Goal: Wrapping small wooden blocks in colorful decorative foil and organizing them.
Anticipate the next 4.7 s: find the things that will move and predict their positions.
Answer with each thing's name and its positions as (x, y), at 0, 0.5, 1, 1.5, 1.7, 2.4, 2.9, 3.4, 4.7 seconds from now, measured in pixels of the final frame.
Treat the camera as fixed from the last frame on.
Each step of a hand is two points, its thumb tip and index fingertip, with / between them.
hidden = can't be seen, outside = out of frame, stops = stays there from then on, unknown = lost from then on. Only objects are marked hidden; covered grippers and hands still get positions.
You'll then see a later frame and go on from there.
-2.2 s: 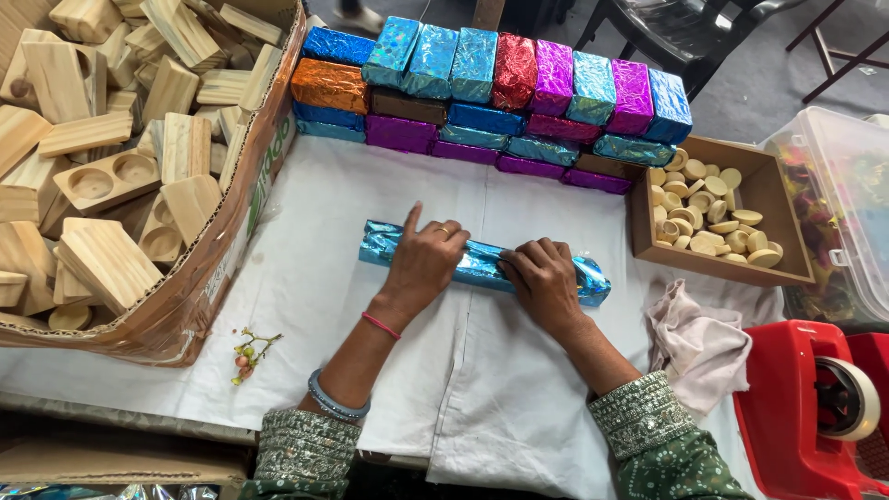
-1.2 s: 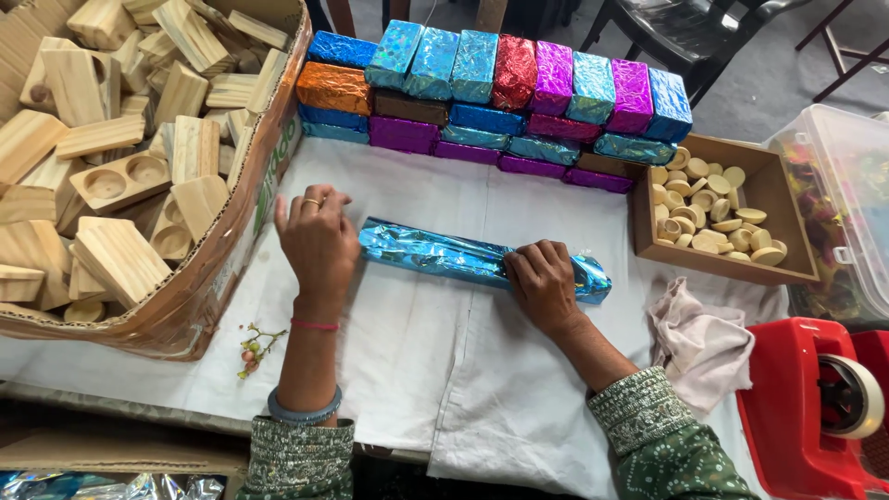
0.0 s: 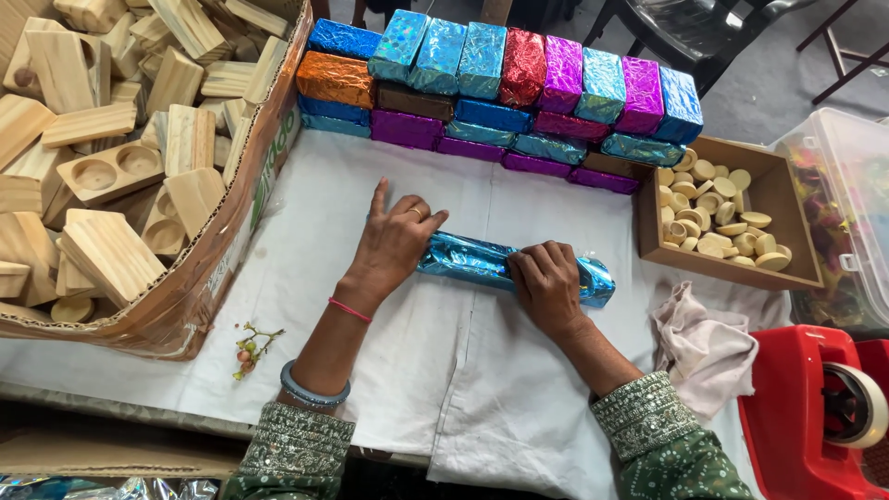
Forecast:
left hand: (422, 236)/(442, 219) (404, 234)/(422, 223) (422, 235)/(447, 209) (426, 264)/(424, 252) (443, 258)/(441, 239) (463, 257)/(471, 252) (463, 257)/(473, 253) (466, 257)/(475, 255) (410, 242)/(420, 244)
right hand: (510, 261)/(513, 257) (509, 261)/(512, 256) (509, 261)/(512, 255) (508, 261)/(512, 257) (508, 261)/(511, 257) (527, 263)/(523, 245) (555, 266)/(558, 266) (552, 283)/(552, 264) (497, 286)/(488, 262)

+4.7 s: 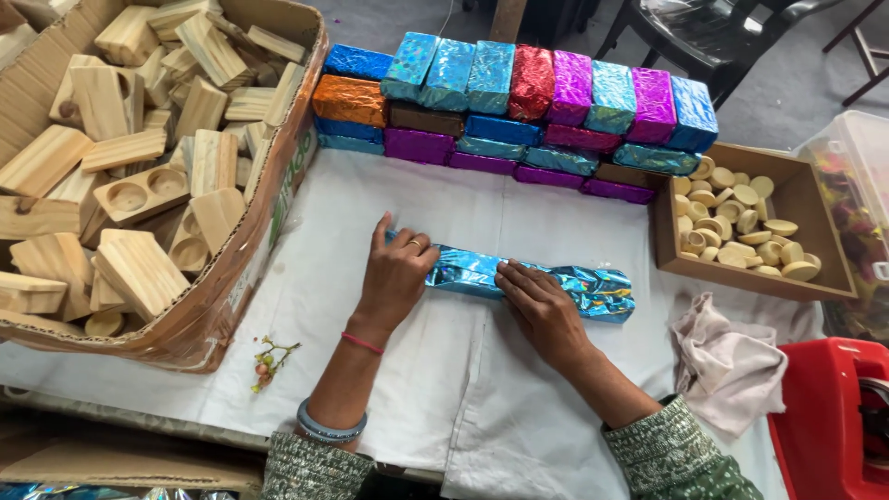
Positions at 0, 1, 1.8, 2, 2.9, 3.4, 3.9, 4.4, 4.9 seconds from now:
wooden block in blue foil wrap: (497, 278) (515, 262) (511, 270) stops
left hand: (420, 257)/(430, 258) (505, 282)/(510, 250) (499, 288)/(508, 258) (498, 287)/(509, 256) (501, 285)/(510, 255) (499, 285)/(510, 256) (500, 285)/(511, 256) (501, 284)/(511, 255) (497, 275)/(502, 255)
right hand: (506, 298)/(496, 275) (529, 284)/(524, 267) (591, 279)/(596, 265) (581, 290)/(587, 263) (607, 294)/(608, 255) (659, 287)/(661, 254) (675, 287)/(682, 264) (636, 303)/(626, 292) (524, 289)/(513, 266)

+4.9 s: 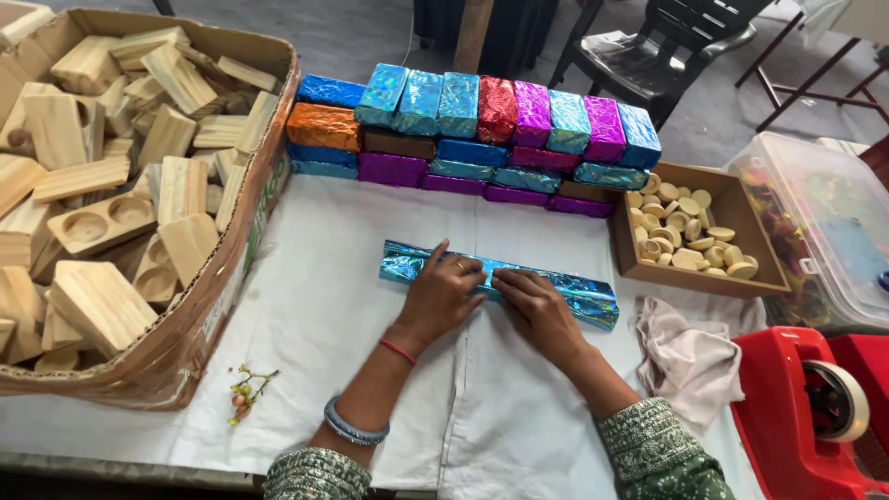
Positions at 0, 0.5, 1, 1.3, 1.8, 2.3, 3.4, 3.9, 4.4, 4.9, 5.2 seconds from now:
left hand: (478, 290)/(482, 270) (440, 270)/(448, 240) (414, 250)/(423, 254) (384, 244)/(395, 247) (420, 271)/(425, 264) (414, 276)/(411, 274) (403, 262)/(411, 220) (406, 265)/(415, 261) (477, 294)/(485, 273) stops
right hand: (504, 302)/(493, 280) (504, 298)/(493, 280) (504, 297)/(493, 280) (502, 295)/(492, 280) (504, 297)/(493, 280) (504, 297)/(492, 281) (502, 298)/(492, 282) (502, 298)/(490, 281) (505, 300)/(496, 281) (510, 302)/(516, 280) (505, 286)/(504, 248)

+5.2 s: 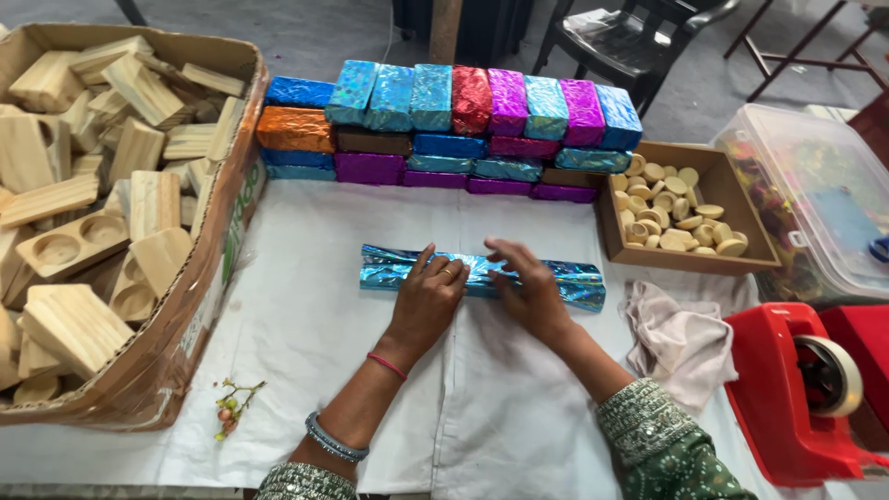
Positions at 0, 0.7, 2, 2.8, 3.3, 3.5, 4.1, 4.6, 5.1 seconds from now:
left hand: (462, 287)/(467, 265) (456, 281)/(464, 271) (367, 255)/(372, 240) (387, 270)/(383, 260) (406, 245)/(381, 221) (418, 250)/(381, 228) (409, 252)/(416, 242) (441, 243)/(452, 233) (433, 260)/(420, 219)
right hand: (490, 277)/(485, 240) (475, 207)/(462, 197) (457, 260)/(441, 263) (447, 274)/(443, 267) (451, 276)/(447, 269) (450, 277)/(447, 270) (448, 277)/(444, 256) (462, 266)/(452, 215) (457, 260)/(456, 251)

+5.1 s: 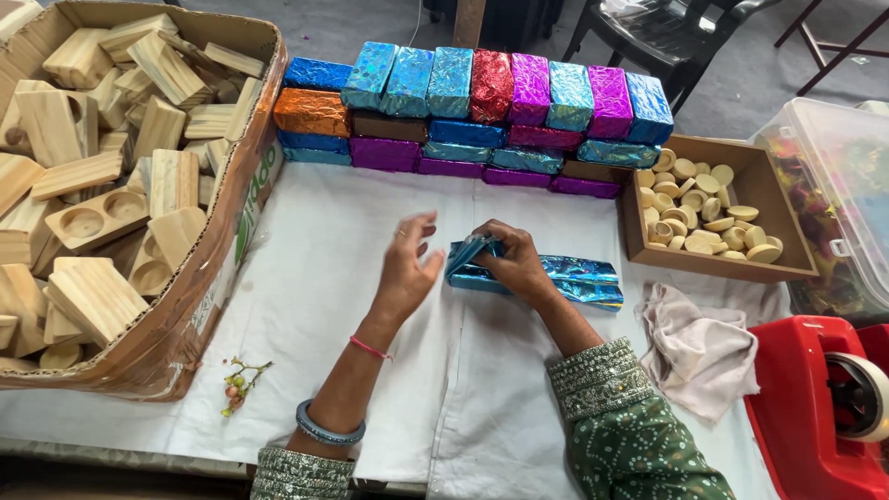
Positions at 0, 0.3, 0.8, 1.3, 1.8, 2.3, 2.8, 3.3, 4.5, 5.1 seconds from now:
left hand: (445, 253)/(434, 211) (482, 270)/(458, 221) (503, 290)/(473, 236) (502, 287)/(477, 236) (504, 291)/(476, 238) (505, 287)/(498, 243) (513, 293)/(496, 241) (521, 296)/(515, 243) (528, 285)/(525, 244) (524, 284)/(526, 256)
right hand: (470, 254)/(470, 245) (482, 250)/(476, 243) (501, 237)/(487, 233) (481, 248)/(498, 210) (508, 260)/(508, 255) (516, 256)/(517, 249) (513, 296)/(504, 267) (548, 264)/(547, 242) (534, 280)/(537, 266) (547, 281)/(546, 268)

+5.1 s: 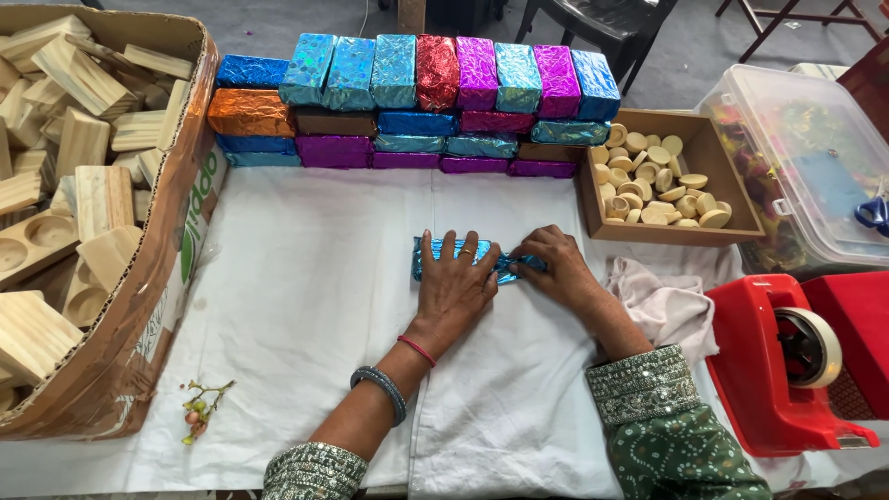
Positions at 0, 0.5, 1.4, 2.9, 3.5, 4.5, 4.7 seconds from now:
left hand: (493, 273)/(493, 244) (495, 275)/(494, 245) (494, 273)/(492, 245) (494, 274)/(495, 239) (496, 279)/(478, 218) (448, 244)/(444, 210) (443, 274)/(442, 248)
right hand: (516, 268)/(514, 255) (561, 254)/(548, 236) (578, 258)/(569, 255) (549, 243)/(551, 232) (510, 229)/(504, 218) (456, 251)/(467, 236) (454, 252)/(468, 233)

